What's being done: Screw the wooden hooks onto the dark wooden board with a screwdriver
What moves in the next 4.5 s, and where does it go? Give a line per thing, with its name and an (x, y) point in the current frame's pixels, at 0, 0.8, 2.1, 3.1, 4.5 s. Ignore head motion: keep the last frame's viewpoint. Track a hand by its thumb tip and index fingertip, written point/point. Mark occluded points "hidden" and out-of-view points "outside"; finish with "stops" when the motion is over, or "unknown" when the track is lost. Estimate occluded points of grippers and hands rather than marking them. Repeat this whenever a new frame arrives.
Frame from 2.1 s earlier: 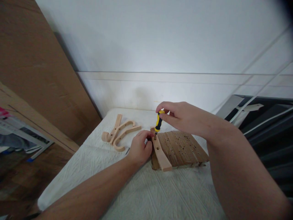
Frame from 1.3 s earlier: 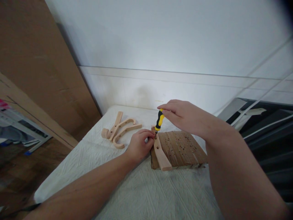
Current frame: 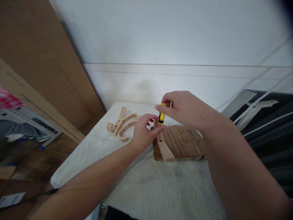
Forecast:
right hand: (157, 106)/(163, 110) (157, 108)/(158, 111) (160, 109)/(161, 107) (159, 111)/(159, 110) (162, 111)/(157, 109)

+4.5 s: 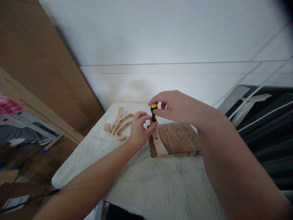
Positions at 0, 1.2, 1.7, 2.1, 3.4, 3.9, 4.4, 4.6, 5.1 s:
right hand: (154, 110)/(151, 109) (154, 111)/(153, 112) (154, 112)/(154, 112) (156, 112)/(155, 111) (155, 112)/(157, 113) (155, 112)/(158, 111) (153, 113)/(156, 113) (152, 112)/(156, 110) (151, 113)/(153, 110)

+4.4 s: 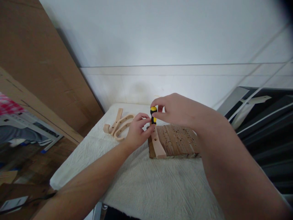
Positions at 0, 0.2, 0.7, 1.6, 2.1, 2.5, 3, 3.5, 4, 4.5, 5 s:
left hand: (155, 125)/(155, 121) (155, 125)/(155, 122) (154, 125)/(156, 123) (154, 126)/(155, 122) (154, 126)/(154, 121) (157, 127)/(154, 122) (154, 127)/(156, 122) (156, 128)/(156, 124) (154, 127)/(155, 123) (148, 131)/(154, 124) (156, 126)/(153, 122)

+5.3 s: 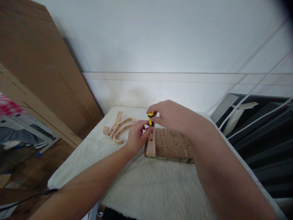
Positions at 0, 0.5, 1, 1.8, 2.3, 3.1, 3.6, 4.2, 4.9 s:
right hand: (153, 117)/(149, 118) (147, 115)/(155, 115) (151, 115)/(154, 115) (154, 115)/(154, 115) (152, 117)/(152, 113) (153, 118)/(151, 115) (149, 116)/(158, 114) (151, 113)/(158, 112) (149, 120)/(148, 116)

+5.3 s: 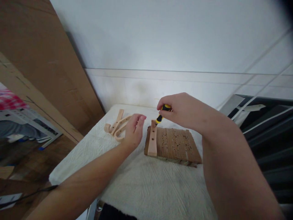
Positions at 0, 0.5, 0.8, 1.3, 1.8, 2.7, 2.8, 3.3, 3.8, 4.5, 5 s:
yellow and black screwdriver: (161, 115) (142, 111) (141, 113) (142, 113) (163, 96) (171, 113) (171, 112) (163, 120) (155, 122) stops
small dark screw: hidden hidden hidden hidden (145, 127) (152, 137) stops
left hand: (142, 116)/(146, 120) (130, 119)/(129, 123) (128, 134)/(130, 133) (134, 138)/(134, 139) (144, 129)/(147, 129) (152, 136)/(155, 136) (152, 137)/(155, 137) (154, 139)/(155, 137) (154, 140)/(154, 139) stops
right hand: (161, 111)/(158, 113) (148, 109)/(139, 109) (144, 115)/(137, 113) (142, 116)/(137, 109) (165, 93)/(165, 73) (167, 110)/(164, 106) (167, 111)/(165, 107) (163, 119)/(162, 119) (158, 122)/(155, 123) (157, 119)/(155, 119) (160, 122)/(153, 117)

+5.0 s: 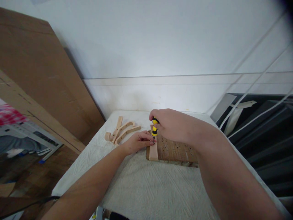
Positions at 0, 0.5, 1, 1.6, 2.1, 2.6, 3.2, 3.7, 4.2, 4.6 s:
left hand: (155, 144)/(156, 144) (155, 144)/(156, 143) (155, 144)/(156, 143) (154, 139)/(151, 133) (155, 138)/(157, 136) (156, 139)/(155, 133) (156, 137)/(156, 136) (156, 137)/(155, 132) (156, 137)/(155, 131) (154, 134)/(153, 132)
right hand: (158, 126)/(151, 122) (156, 128)/(151, 124) (156, 126)/(153, 127) (147, 122)/(154, 127) (156, 123)/(149, 124) (155, 121)/(154, 121) (155, 121)/(155, 122) (152, 121)/(154, 121) (155, 119)/(155, 121) (156, 120)/(154, 119)

